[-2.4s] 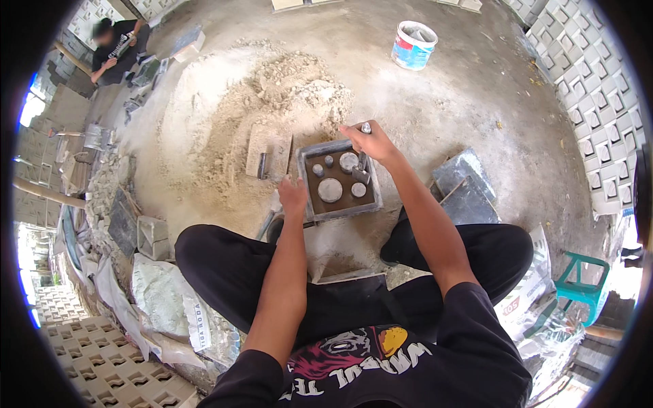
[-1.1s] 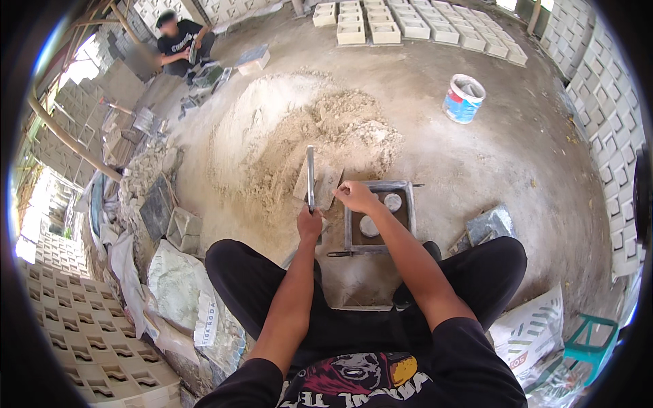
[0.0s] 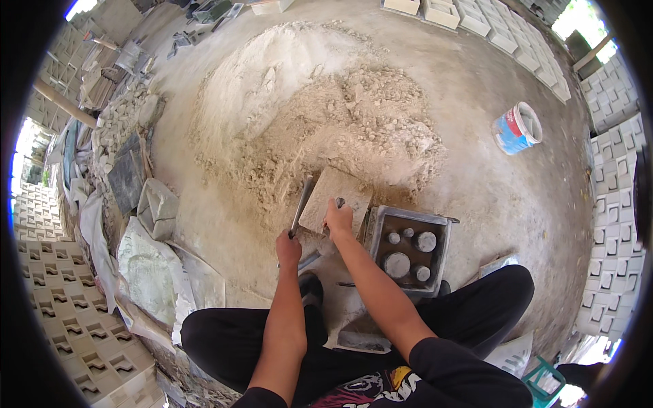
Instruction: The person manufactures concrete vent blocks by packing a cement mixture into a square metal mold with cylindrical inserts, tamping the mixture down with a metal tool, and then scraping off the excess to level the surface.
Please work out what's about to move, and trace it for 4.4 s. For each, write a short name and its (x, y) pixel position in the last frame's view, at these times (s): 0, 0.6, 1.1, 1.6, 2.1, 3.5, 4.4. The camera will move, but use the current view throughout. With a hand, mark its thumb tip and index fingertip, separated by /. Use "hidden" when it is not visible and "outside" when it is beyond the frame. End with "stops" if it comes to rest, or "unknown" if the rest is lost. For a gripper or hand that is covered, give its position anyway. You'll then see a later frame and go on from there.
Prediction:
flat rectangular trowel with handle: (336, 202) (345, 191) (357, 207) (388, 217) (429, 262) (470, 267) (424, 220)
left hand: (297, 236)/(292, 234) (297, 198)/(300, 200) (322, 200)/(325, 211) (329, 196)/(331, 199) (368, 211)/(378, 210) (441, 231)/(438, 229) (354, 188)/(353, 184)
right hand: (333, 196)/(332, 208) (331, 195)/(338, 206) (348, 209)/(360, 214) (394, 213)/(403, 223) (429, 262)/(444, 267) (462, 268)/(474, 269) (422, 206)/(433, 225)

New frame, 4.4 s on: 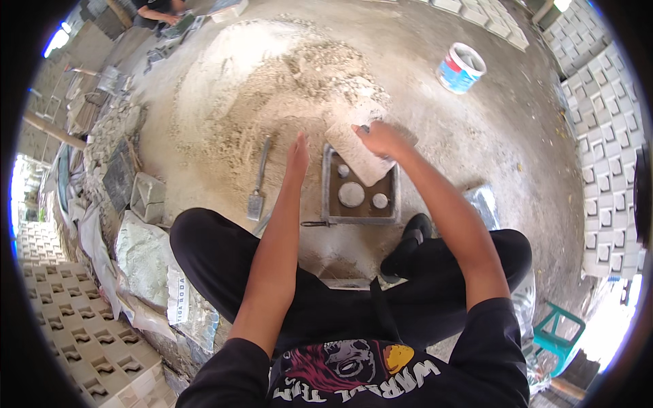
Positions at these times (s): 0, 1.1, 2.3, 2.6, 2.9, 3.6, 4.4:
flat rectangular trowel with handle: (362, 143) (298, 156) (363, 183) (370, 182) (339, 147) (307, 148) (344, 166)
left hand: (300, 132)/(305, 135) (253, 153)/(261, 154) (325, 159)/(342, 160) (315, 160)/(330, 163) (277, 152)/(292, 150) (265, 159)/(274, 161) (313, 146)/(320, 148)
right hand: (353, 127)/(372, 147) (291, 150)/(300, 164) (346, 182)/(373, 184) (347, 173)/(373, 173) (328, 126)/(350, 143) (303, 134)/(306, 150) (341, 157)/(342, 174)

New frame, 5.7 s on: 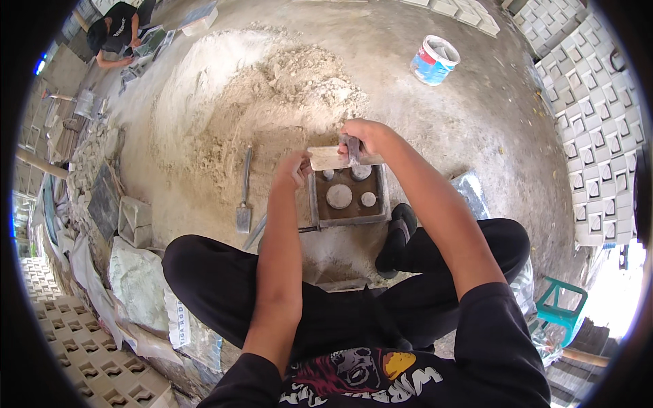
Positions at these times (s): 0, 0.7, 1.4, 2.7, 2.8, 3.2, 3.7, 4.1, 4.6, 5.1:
flat rectangular trowel with handle: (341, 157) (283, 152) (279, 149) (326, 147) (331, 165) (355, 232) (352, 243) (353, 226) (338, 161) (303, 134)
left hand: (307, 153)/(308, 152) (243, 174)/(249, 174) (230, 163)/(235, 162) (291, 149)/(299, 154) (300, 164)/(303, 168) (325, 222)/(325, 228) (323, 234)/(319, 238) (322, 222)/(321, 223) (298, 156)/(305, 163) (257, 155)/(263, 155)
right hand: (341, 131)/(340, 139) (275, 140)/(275, 158) (271, 143)/(275, 162) (326, 147)/(327, 161) (331, 163)/(334, 178) (358, 228)/(353, 239) (351, 230)/(346, 245) (359, 202)/(356, 213) (342, 132)/(344, 151) (303, 118)/(302, 132)

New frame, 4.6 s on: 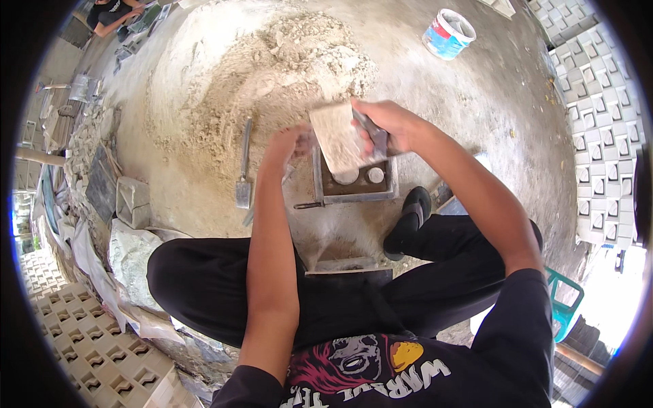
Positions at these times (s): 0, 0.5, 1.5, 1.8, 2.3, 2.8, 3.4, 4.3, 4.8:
flat rectangular trowel with handle: (349, 136) (310, 105) (307, 103) (319, 118) (307, 105) (305, 107) (401, 141) (376, 109) (302, 98)
left hand: (304, 128)/(311, 136) (260, 127)/(266, 126) (255, 121)/(261, 120) (281, 127)/(286, 129) (264, 139)/(268, 140) (257, 126)/(262, 128) (328, 121)/(338, 124) (293, 118)/(303, 120) (265, 132)/(265, 133)
right hand: (355, 105)/(355, 125) (310, 88)/(309, 102) (306, 103)/(309, 116) (320, 110)/(323, 124) (307, 87)/(304, 100) (304, 105)/(305, 119) (401, 154)/(408, 162) (369, 117)/(379, 125) (295, 97)/(294, 105)

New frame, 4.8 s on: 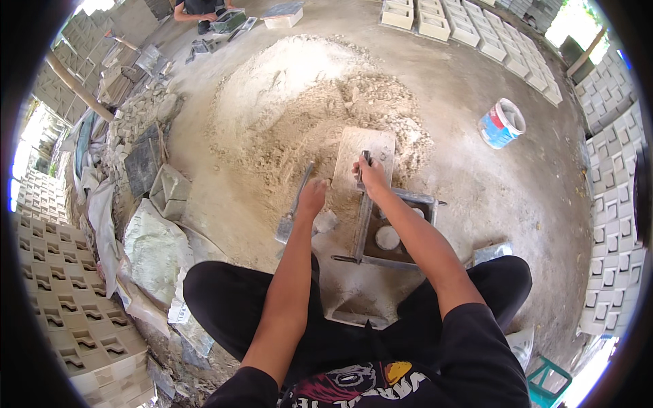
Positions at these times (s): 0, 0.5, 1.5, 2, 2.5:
flat rectangular trowel with handle: (364, 159) (349, 150) stops
metal tamper with flat rectangular head: (295, 203) (295, 203) (306, 206) (301, 199) (423, 195)
left hand: (324, 181)/(322, 181) (305, 188)/(301, 185) (320, 194)/(316, 188) (313, 194)/(306, 187) (387, 152)/(376, 147)
right hand: (359, 157)/(356, 164) (334, 178)/(336, 170) (344, 190)/(344, 191) (315, 172)/(315, 175) (454, 127)/(433, 138)

